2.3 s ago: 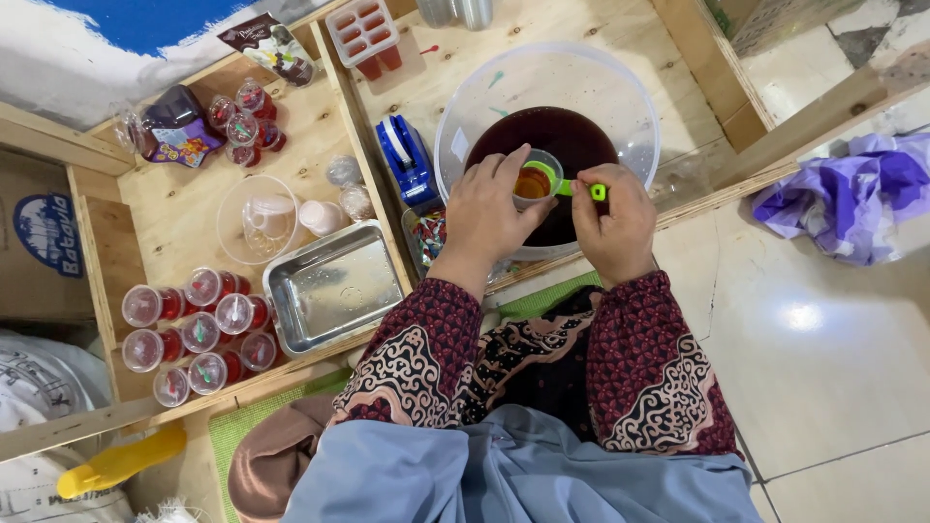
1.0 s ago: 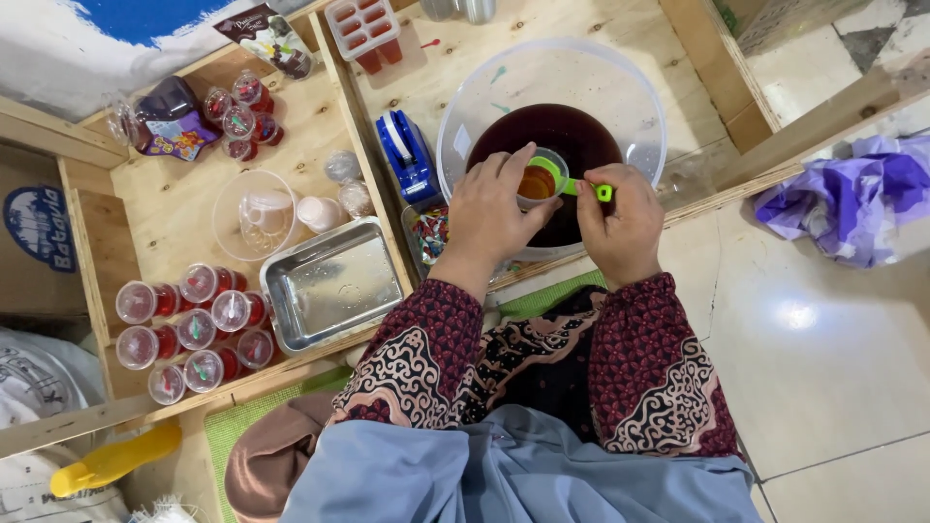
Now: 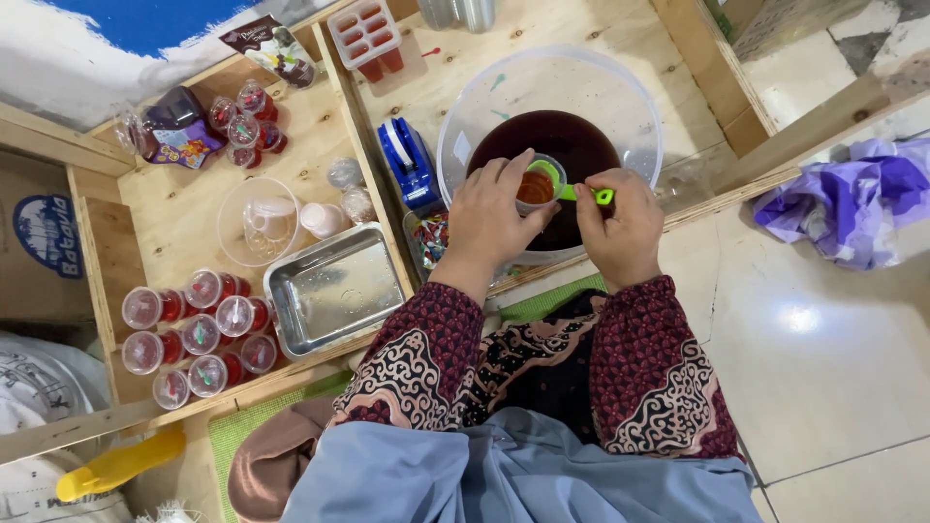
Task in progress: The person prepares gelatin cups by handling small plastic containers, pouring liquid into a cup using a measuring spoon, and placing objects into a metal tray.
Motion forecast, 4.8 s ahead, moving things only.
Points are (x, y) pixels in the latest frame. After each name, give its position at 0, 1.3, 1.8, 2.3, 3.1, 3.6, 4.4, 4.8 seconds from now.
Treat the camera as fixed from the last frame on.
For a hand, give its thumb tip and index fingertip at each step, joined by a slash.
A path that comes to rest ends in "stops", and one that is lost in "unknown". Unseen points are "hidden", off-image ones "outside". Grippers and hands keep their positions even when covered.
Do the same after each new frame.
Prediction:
green measuring spoon: (567, 192) (577, 160) (578, 161) (574, 163) (573, 158) (559, 186) stops
small clear plastic cup: (538, 183) (522, 176) stops
left hand: (556, 207)/(529, 152) (541, 192)/(505, 140) (543, 191)/(507, 136) (544, 190)/(509, 137) (546, 189)/(508, 136) (545, 193)/(510, 141) stops
right hand: (580, 182)/(589, 186) (605, 205)/(625, 216) (597, 224)/(615, 227) (592, 229)/(610, 233) (593, 191)/(607, 192) (560, 185)/(573, 182) stops

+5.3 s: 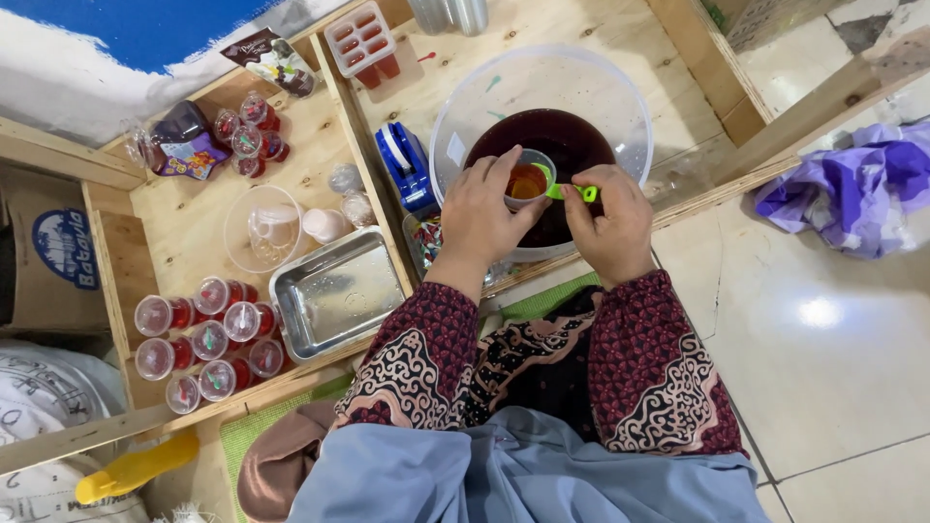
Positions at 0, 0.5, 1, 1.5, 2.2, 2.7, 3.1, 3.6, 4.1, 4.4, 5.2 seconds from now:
green measuring spoon: (557, 190) (558, 190) (559, 189) (560, 190) (572, 162) (582, 157) (586, 157) (583, 159) (575, 163) stops
right hand: (566, 181)/(573, 181) (568, 182)/(576, 180) (572, 181)/(579, 180) (572, 181)/(579, 181) (601, 180)/(617, 184) (614, 200)/(632, 206) (614, 198)/(633, 207) (614, 214)/(634, 220) (599, 227)/(618, 229) (595, 229)/(612, 230) (592, 198)/(606, 202)

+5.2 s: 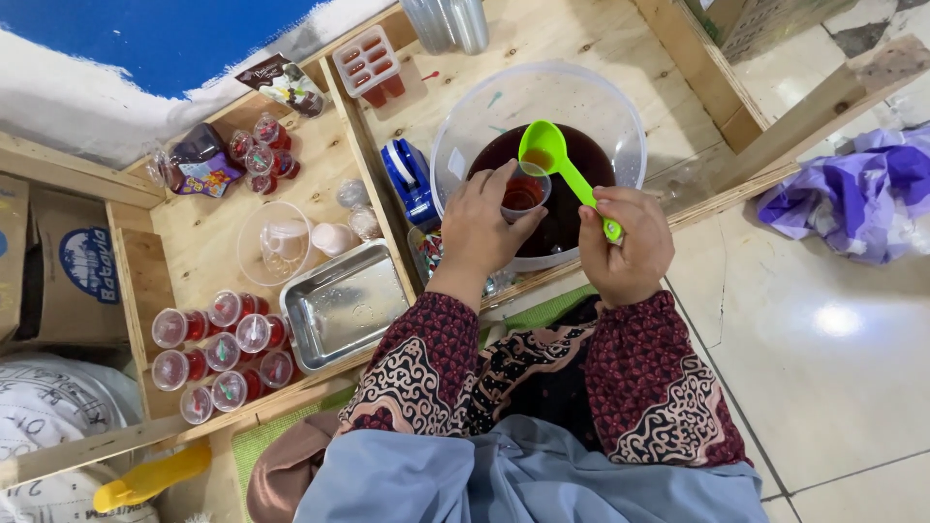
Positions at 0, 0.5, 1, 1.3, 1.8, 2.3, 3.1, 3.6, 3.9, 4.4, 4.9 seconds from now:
green measuring spoon: (565, 171) (560, 190) (553, 202) (555, 194) (561, 174) (565, 174) (569, 174) (571, 170) (583, 165) (575, 176) (565, 184)
right hand: (585, 205)/(598, 208) (566, 195)/(576, 193) (562, 194)/(570, 193) (572, 190)/(581, 190) (595, 195)/(609, 201) (600, 199)/(615, 208) (599, 206)/(615, 212) (598, 216)/(617, 221) (614, 213)/(633, 219) (602, 233)/(621, 234) (591, 262)/(609, 256)

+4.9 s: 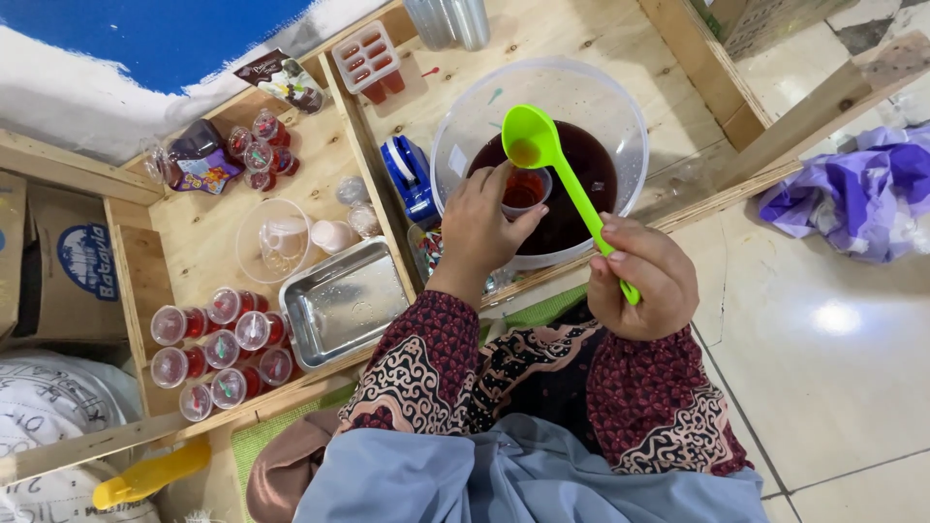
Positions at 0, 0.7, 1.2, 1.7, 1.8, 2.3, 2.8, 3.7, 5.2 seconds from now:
green measuring spoon: (567, 182) (564, 177) (550, 202) (558, 192) (559, 189) (573, 180) (573, 175) (586, 167) (578, 177)
right hand: (592, 261)/(611, 255) (578, 197)/(588, 199) (554, 199)/(558, 199) (579, 188)/(585, 187) (581, 187)/(591, 188) (607, 194)/(620, 200) (604, 200)/(620, 207) (624, 210)/(641, 216) (612, 243)/(631, 239)

